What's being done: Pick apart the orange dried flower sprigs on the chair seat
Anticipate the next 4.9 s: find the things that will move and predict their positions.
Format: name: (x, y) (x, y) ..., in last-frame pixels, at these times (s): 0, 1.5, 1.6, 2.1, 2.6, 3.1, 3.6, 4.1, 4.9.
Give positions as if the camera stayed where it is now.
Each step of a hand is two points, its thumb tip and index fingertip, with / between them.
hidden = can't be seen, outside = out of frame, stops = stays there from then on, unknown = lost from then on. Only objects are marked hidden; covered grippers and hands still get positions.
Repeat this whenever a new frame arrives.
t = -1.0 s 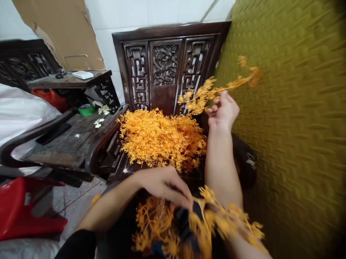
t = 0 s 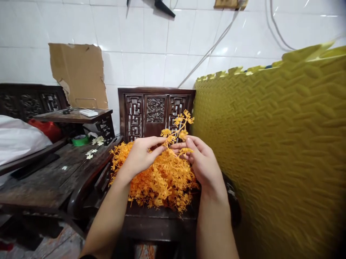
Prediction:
orange flower sprig: (177, 134) (148, 153) (152, 154) (158, 154) (163, 152) (168, 151) (169, 161) (171, 172) (169, 173)
left hand: (166, 146)/(170, 140) (152, 160)/(154, 146) (157, 162)/(158, 143) (161, 157)/(155, 141) (158, 155)/(155, 150) (159, 163)/(162, 168) (148, 151)/(146, 151) (140, 136)/(143, 141) (164, 159)/(160, 171)
right hand: (184, 139)/(180, 139) (157, 153)/(159, 152) (159, 152)/(165, 149) (157, 155)/(157, 151) (162, 152)/(162, 154) (170, 147)/(168, 152) (166, 156)/(166, 160) (165, 168)/(170, 177) unknown

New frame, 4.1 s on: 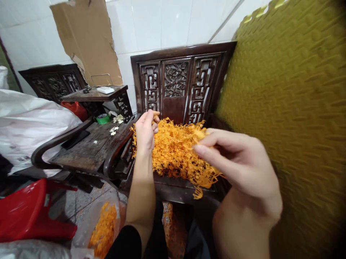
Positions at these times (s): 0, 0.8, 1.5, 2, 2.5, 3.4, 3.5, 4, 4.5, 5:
orange flower sprig: (201, 147) (199, 148) (196, 149) (199, 131) (205, 137) (220, 132) (224, 133) (216, 162) (222, 137) (218, 142)
left hand: (159, 109)/(163, 115) (191, 134)/(185, 146) (158, 107)/(158, 121) (185, 116)/(186, 119) (197, 131)/(188, 146) (227, 165)/(210, 175) (242, 204)/(229, 212) (224, 143)/(215, 138) (192, 140)/(180, 154) (181, 128)/(180, 135)

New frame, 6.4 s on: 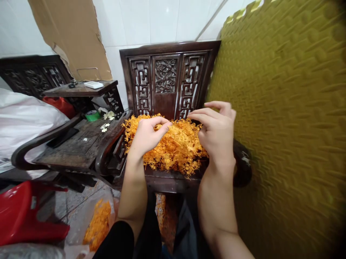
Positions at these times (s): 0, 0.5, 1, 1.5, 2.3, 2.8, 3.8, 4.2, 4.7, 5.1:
orange flower sprig: (190, 133) (187, 140) (174, 139) (204, 129) (189, 128) (189, 124) (190, 123) (180, 127) (185, 146) (193, 131)
left hand: (171, 124)/(171, 128) (172, 123)/(172, 127) (172, 125)/(169, 125) (147, 105)/(146, 112) (190, 126)/(184, 122) (187, 125)/(182, 133) (170, 120)/(173, 116) (176, 115)/(174, 125) (157, 107)/(154, 115) (183, 117)/(182, 117)
right hand: (204, 124)/(188, 118) (200, 117)/(196, 99) (175, 126)/(175, 128) (204, 114)/(201, 119) (187, 117)/(188, 113) (185, 116)/(191, 111) (189, 114)/(193, 110) (176, 126)/(183, 123) (183, 135)/(194, 130) (196, 117)/(199, 107)

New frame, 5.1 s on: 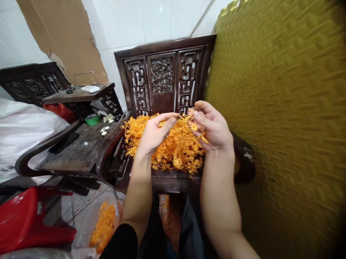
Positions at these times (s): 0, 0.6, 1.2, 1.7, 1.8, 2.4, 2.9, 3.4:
orange flower sprig: (190, 129) (189, 133) (194, 130) (193, 124) (194, 123) (203, 122) (185, 117) (184, 114)
left hand: (179, 117)/(179, 116) (184, 122)/(183, 125) (181, 118)/(176, 119) (188, 121)/(184, 127) (188, 121)/(184, 129) (198, 127)/(193, 129) (188, 122)/(187, 124) (179, 122)/(181, 132)
right hand: (191, 115)/(195, 105) (185, 119)/(199, 118) (195, 110)/(209, 114) (190, 111)/(195, 124) (196, 110)/(199, 122) (206, 102)/(215, 115) (188, 121)/(185, 121) (188, 115)/(182, 116)

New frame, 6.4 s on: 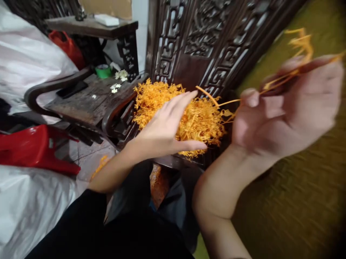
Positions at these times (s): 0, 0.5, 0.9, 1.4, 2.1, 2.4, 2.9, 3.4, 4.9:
orange flower sprig: (254, 94) (249, 91) (241, 91) (238, 90) hidden hidden hidden hidden hidden
orange flower sprig: hidden hidden hidden hidden (223, 84) (221, 77) (224, 77) (241, 74) (228, 94)
left hand: (199, 140)/(200, 100) (210, 110)/(214, 68) (198, 111)/(196, 82) (193, 114)/(198, 81) (189, 87)/(201, 73) (205, 87)/(200, 79) (208, 85)/(201, 81) (207, 93)/(204, 96) (213, 89)/(199, 98)
right hand: (312, 71)/(302, 59) (292, 77)/(275, 78) (300, 83)/(294, 77) unknown

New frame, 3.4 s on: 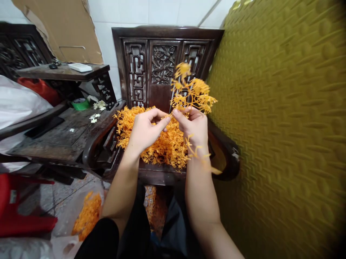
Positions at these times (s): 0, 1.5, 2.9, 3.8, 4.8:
orange flower sprig: (188, 104) (185, 117) (187, 109) (178, 107) (173, 108)
left hand: (171, 118)/(169, 120) (173, 116)/(167, 122) (131, 100)/(132, 111) (157, 108)/(158, 111) (170, 116)/(169, 128)
right hand: (171, 109)/(180, 115) (167, 118)/(174, 118) (168, 115)/(177, 126) (175, 104)/(176, 115) (178, 104)/(180, 114)

